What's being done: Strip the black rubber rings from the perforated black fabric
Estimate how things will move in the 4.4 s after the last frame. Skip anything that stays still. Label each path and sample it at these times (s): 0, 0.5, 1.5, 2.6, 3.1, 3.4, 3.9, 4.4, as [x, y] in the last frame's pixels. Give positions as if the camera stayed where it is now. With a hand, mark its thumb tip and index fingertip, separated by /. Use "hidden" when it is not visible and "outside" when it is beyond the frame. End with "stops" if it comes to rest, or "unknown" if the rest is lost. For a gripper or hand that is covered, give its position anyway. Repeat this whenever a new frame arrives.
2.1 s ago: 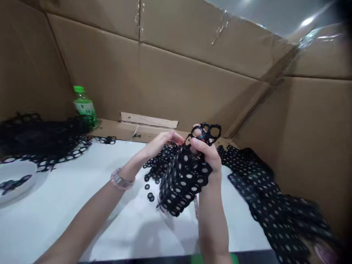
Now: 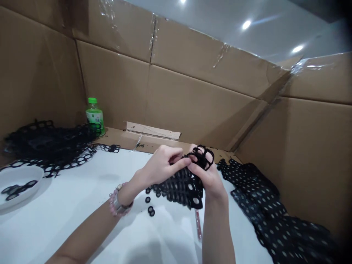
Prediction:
perforated black rubber sheet: [186, 182] [227, 175] [219, 169] [182, 165] [196, 159] [196, 159] [191, 160] [203, 161]
left hand: [189, 159]/[173, 166] [175, 161]/[166, 165] [178, 158]/[176, 164] [184, 150]/[177, 159] [172, 150]/[164, 156] [172, 170]/[166, 171] [189, 155]/[188, 164] [175, 174]/[167, 173]
right hand: [188, 161]/[195, 160] [240, 154]/[240, 155] [231, 147]/[229, 148] [184, 149]/[185, 145] [216, 148]/[216, 146] [198, 144]/[203, 145] [186, 146]/[193, 146] [204, 143]/[209, 145]

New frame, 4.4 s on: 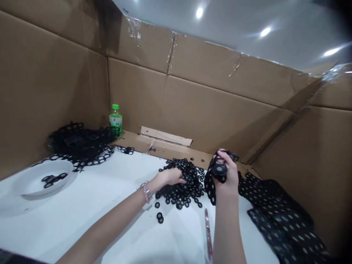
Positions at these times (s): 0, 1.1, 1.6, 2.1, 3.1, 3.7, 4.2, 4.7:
perforated black rubber sheet: [217, 172] [207, 169] [244, 178] [212, 175] [258, 186] [202, 187] [238, 184] [205, 170]
left hand: [186, 182]/[178, 180] [203, 171]/[201, 176] [182, 179]/[177, 181] [185, 161]/[181, 167] [181, 169]/[176, 172] [191, 157]/[183, 164] [197, 165]/[190, 174] [187, 168]/[191, 168]

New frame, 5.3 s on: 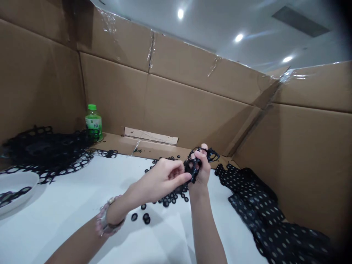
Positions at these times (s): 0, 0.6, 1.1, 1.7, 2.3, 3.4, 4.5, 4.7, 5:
perforated black rubber sheet: [193, 166] [193, 175] [193, 184] [173, 181] [179, 172] [181, 165] [195, 162] [189, 169] [178, 168]
left hand: [188, 174]/[178, 180] [175, 167]/[171, 173] [173, 151]/[179, 157] [175, 158]/[173, 163] [175, 154]/[174, 164] [174, 155]/[168, 160] [162, 154]/[161, 158] [165, 172]/[163, 174] [167, 149]/[164, 154]

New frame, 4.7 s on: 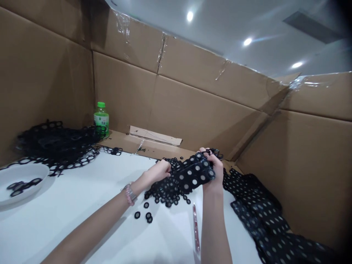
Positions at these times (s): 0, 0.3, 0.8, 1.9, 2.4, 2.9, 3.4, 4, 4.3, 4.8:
perforated black rubber sheet: [195, 172] [184, 170] [189, 164] [202, 165] [195, 165] [201, 162] [200, 188] [183, 178] [181, 176] [190, 176]
left hand: [169, 173]/[167, 174] [174, 150]/[171, 155] [184, 161]/[182, 163] [174, 176]/[169, 180] [182, 162]/[173, 167] [181, 156]/[175, 165] [175, 173]/[171, 176] [181, 156]/[179, 160] [178, 154]/[179, 152] [168, 146]/[166, 149]
right hand: [205, 159]/[210, 156] [195, 156]/[204, 155] [192, 156]/[204, 157] [207, 161]/[215, 156] [198, 159]/[210, 157] [210, 164]/[219, 157] [213, 167]/[219, 162] [189, 170]/[195, 161] [183, 170]/[192, 159] [203, 166]/[209, 156]

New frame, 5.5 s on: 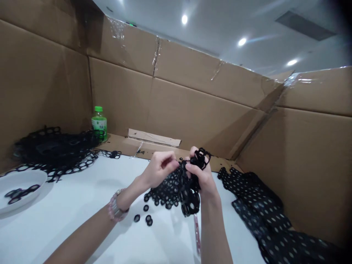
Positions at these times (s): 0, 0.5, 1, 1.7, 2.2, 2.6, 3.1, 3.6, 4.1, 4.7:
perforated black rubber sheet: [190, 183] [182, 184] [201, 185] [194, 184] [178, 178] [178, 180] [189, 174] [184, 173] [181, 170] [188, 169]
left hand: [180, 162]/[172, 168] [181, 163]/[171, 174] [172, 155]/[166, 164] [182, 163]/[181, 173] [176, 156]/[172, 157] [178, 160]/[178, 162] [162, 149]/[162, 156] [169, 156]/[167, 162] [168, 147]/[163, 158] [170, 157]/[165, 164]
right hand: [186, 165]/[193, 160] [186, 165]/[191, 159] [211, 162]/[213, 158] [193, 162]/[198, 152] [179, 163]/[182, 168] [178, 164]/[183, 172] [186, 159]/[186, 159] [187, 158]/[185, 155] [188, 160]/[187, 158] [189, 166]/[195, 159]

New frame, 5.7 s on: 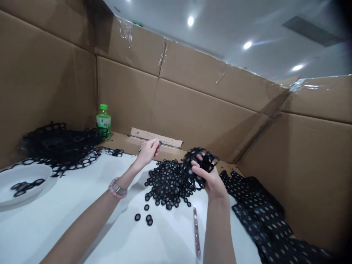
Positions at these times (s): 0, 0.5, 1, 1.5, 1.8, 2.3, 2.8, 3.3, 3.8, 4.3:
small black rubber ring: [159, 144] [131, 175] stops
right hand: [191, 165]/[197, 159] [193, 168]/[204, 161] [185, 168]/[193, 164] [195, 160]/[203, 157] [192, 163]/[196, 158] [187, 164]/[192, 158] [190, 162]/[196, 155] [188, 165]/[193, 158] [186, 166]/[192, 159] [187, 167]/[191, 162]

